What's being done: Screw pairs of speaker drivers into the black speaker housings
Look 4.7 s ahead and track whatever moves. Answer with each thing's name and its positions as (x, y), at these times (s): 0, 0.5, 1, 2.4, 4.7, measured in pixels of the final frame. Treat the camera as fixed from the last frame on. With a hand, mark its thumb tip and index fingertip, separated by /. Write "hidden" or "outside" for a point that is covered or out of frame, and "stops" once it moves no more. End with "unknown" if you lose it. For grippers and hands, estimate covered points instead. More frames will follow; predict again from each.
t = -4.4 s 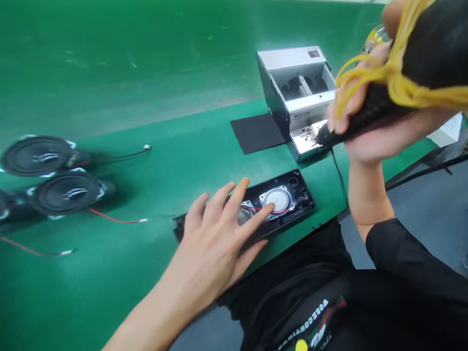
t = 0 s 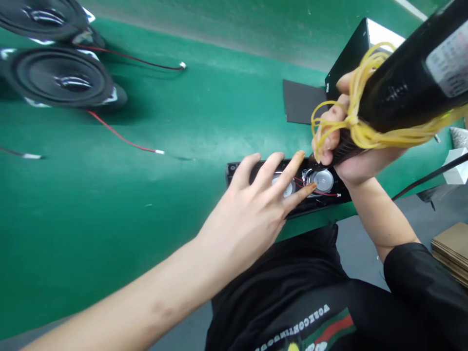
black electric screwdriver with yellow rubber bands: (391, 99) outside outside (459, 97) outside
black speaker housing with two drivers fitted: (291, 185) (289, 186) (290, 186) (306, 188) (314, 186)
left hand: (283, 206)/(312, 185) (282, 210)/(313, 183) (280, 204)/(310, 189) (300, 196)/(295, 178) (300, 194)/(298, 166)

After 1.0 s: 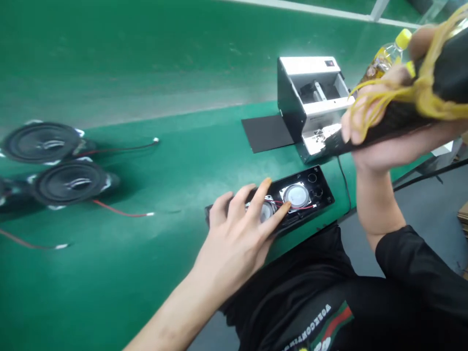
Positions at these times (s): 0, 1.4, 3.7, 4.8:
black electric screwdriver with yellow rubber bands: (417, 102) (326, 111) (428, 89) (422, 75)
black speaker housing with two drivers fitted: (271, 208) (286, 205) (288, 202) (286, 201)
left hand: (266, 226)/(289, 205) (281, 214)/(274, 198) (275, 214)/(268, 189) (269, 211)/(236, 182)
right hand: outside/(389, 32) (303, 116)/(291, 125) (453, 63)/(367, 51) (440, 75)/(384, 60)

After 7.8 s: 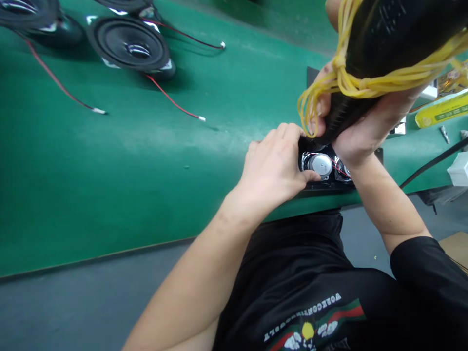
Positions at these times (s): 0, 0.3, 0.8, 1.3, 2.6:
black electric screwdriver with yellow rubber bands: (380, 63) (368, 59) (360, 63) hidden outside
black speaker housing with two drivers fitted: (325, 168) (326, 168) (325, 168) hidden (333, 175)
left hand: (312, 177)/(305, 133) (313, 175)/(306, 137) (311, 175)/(304, 143) unknown

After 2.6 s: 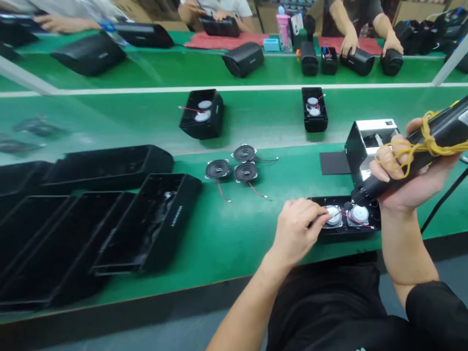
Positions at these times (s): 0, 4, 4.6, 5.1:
black electric screwdriver with yellow rubber bands: (424, 148) hidden (329, 169) (324, 171)
left hand: (329, 212)/(327, 217) (336, 220)/(319, 194) stops

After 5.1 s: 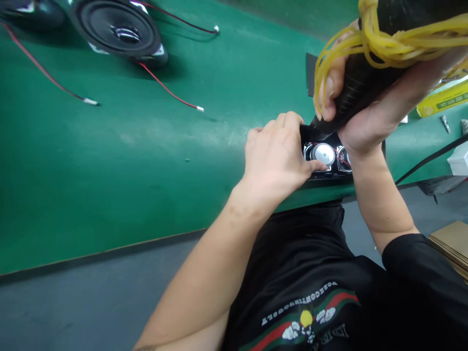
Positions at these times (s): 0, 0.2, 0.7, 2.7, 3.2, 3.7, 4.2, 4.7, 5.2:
black electric screwdriver with yellow rubber bands: (384, 49) (381, 54) (388, 49) hidden outside outside (455, 116) (428, 142) outside
black speaker housing with two drivers fitted: (330, 156) (330, 156) (327, 159) (289, 154) (291, 156) (294, 156) (295, 155) (296, 156) (296, 150)
left hand: (318, 167)/(305, 129) (318, 167)/(304, 128) (314, 165)/(301, 133) (309, 172)/(321, 152) (310, 173)/(325, 151) (308, 176)/(327, 150) (310, 175)/(328, 150) (315, 174)/(329, 151) (309, 169)/(322, 147)

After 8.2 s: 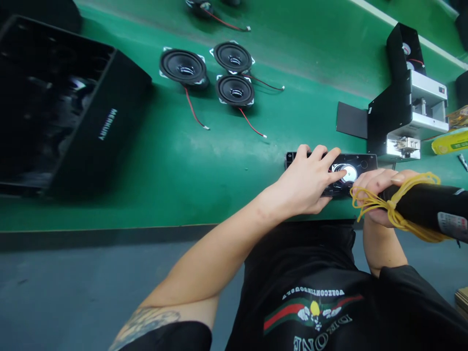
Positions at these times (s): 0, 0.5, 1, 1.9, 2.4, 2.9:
black electric screwdriver with yellow rubber bands: (417, 207) (414, 203) (412, 200) (433, 181) (436, 171) (433, 176)
pair of black speaker drivers with red wires: (211, 4) (211, 4) (211, 4) (211, 4) (269, 22) (325, 64)
left hand: (326, 196)/(343, 173) (327, 197)/(344, 174) (326, 199)/(344, 176) (316, 141)/(329, 108) (283, 39)/(273, 19) (311, 88)/(310, 67)

